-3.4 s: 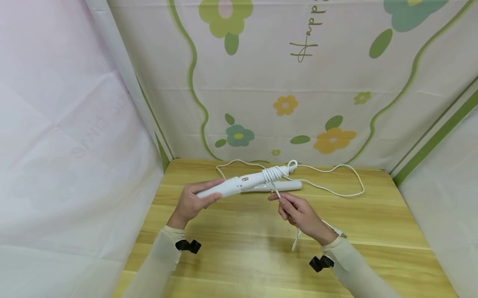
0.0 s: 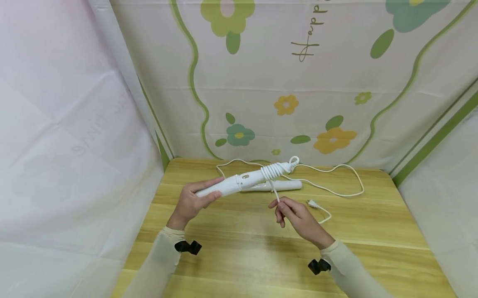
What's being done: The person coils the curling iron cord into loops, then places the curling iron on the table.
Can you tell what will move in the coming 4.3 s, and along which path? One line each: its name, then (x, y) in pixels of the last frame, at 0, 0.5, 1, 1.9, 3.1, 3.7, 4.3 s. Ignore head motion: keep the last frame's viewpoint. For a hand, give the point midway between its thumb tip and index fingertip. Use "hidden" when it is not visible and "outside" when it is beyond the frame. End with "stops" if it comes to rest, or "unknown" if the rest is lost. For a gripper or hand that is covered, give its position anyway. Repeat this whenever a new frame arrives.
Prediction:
white curling iron with cord: (243, 181) (244, 182) (251, 203) (253, 202) (244, 178) (244, 180) (255, 210)
left hand: (221, 188) (226, 190) (233, 208) (232, 204) (226, 187) (227, 189) (240, 214)
right hand: (275, 208) (276, 213) (282, 204) (277, 208) (272, 198) (276, 205) (279, 211)

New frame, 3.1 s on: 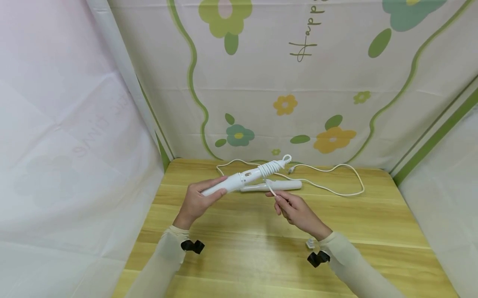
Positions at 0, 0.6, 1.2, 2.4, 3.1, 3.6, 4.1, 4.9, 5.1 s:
white curling iron with cord: (243, 178) (243, 180) (254, 210) (250, 197) (242, 182) (247, 191) (252, 222) (253, 206) (253, 202)
left hand: (225, 187) (226, 189) (239, 214) (229, 200) (223, 190) (230, 197) (235, 220) (231, 206) (232, 204)
right hand: (271, 197) (275, 205) (278, 211) (270, 205) (270, 209) (274, 211) (273, 220) (271, 208) (274, 207)

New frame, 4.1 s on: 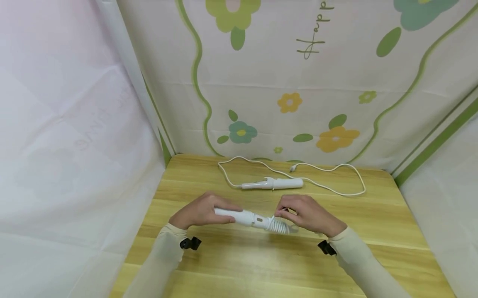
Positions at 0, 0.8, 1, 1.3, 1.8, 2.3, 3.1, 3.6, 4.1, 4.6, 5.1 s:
white curling iron with cord: (255, 220) (256, 204) (256, 201) (255, 195) (251, 184) (249, 181) (255, 204) (257, 218) (257, 202) (259, 193) (266, 208)
left hand: (238, 217) (234, 204) (235, 202) (235, 198) (231, 191) (231, 188) (240, 207) (237, 214) (236, 203) (240, 198) (253, 212)
right hand: (276, 218) (274, 207) (277, 205) (274, 204) (268, 205) (275, 205) (277, 198) (275, 202) (273, 204) (274, 199) (279, 211)

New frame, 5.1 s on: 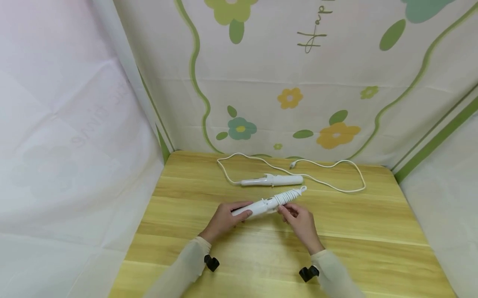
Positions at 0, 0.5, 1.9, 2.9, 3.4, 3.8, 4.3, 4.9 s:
white curling iron with cord: (272, 180) (272, 180) (272, 180) (276, 177) (274, 176) (274, 178) (279, 177) (291, 185)
left hand: (253, 210) (258, 217) (254, 194) (250, 182) (244, 183) (240, 183) (241, 183) (246, 185)
right hand: (279, 209) (283, 214) (292, 212) (303, 180) (293, 179) (289, 184) (298, 182) (309, 188)

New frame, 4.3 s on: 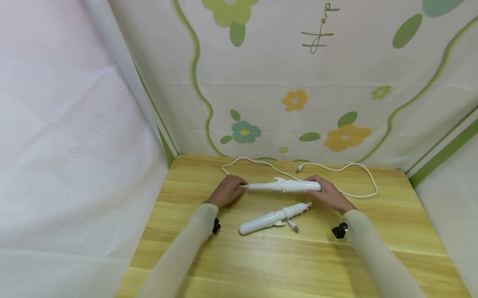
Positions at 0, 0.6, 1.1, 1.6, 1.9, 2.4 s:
white curling iron with cord: (283, 186) (293, 193) (297, 199) (305, 197) (317, 194) (341, 176)
left hand: (246, 188) (249, 191) (245, 196) (240, 196) (235, 192) (224, 170)
right hand: (305, 188) (316, 194) (318, 200) (329, 199) (344, 196) (370, 183)

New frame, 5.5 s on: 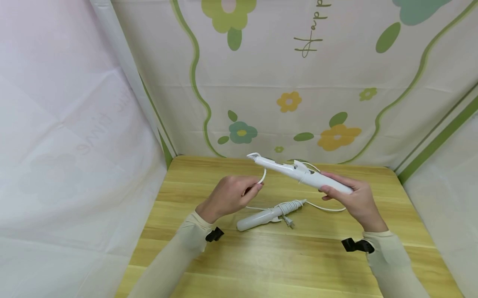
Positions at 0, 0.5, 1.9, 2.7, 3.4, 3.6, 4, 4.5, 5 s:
white curling iron with cord: (302, 175) (301, 186) (314, 186) (322, 168) (299, 185) (296, 192) (296, 201) (302, 196) (309, 181)
left hand: (257, 192) (249, 192) (262, 187) (272, 186) (256, 195) (255, 189) (251, 180) (257, 177) (264, 178)
right hand: (326, 184) (323, 190) (342, 191) (344, 179) (319, 192) (316, 197) (318, 204) (327, 200) (331, 188)

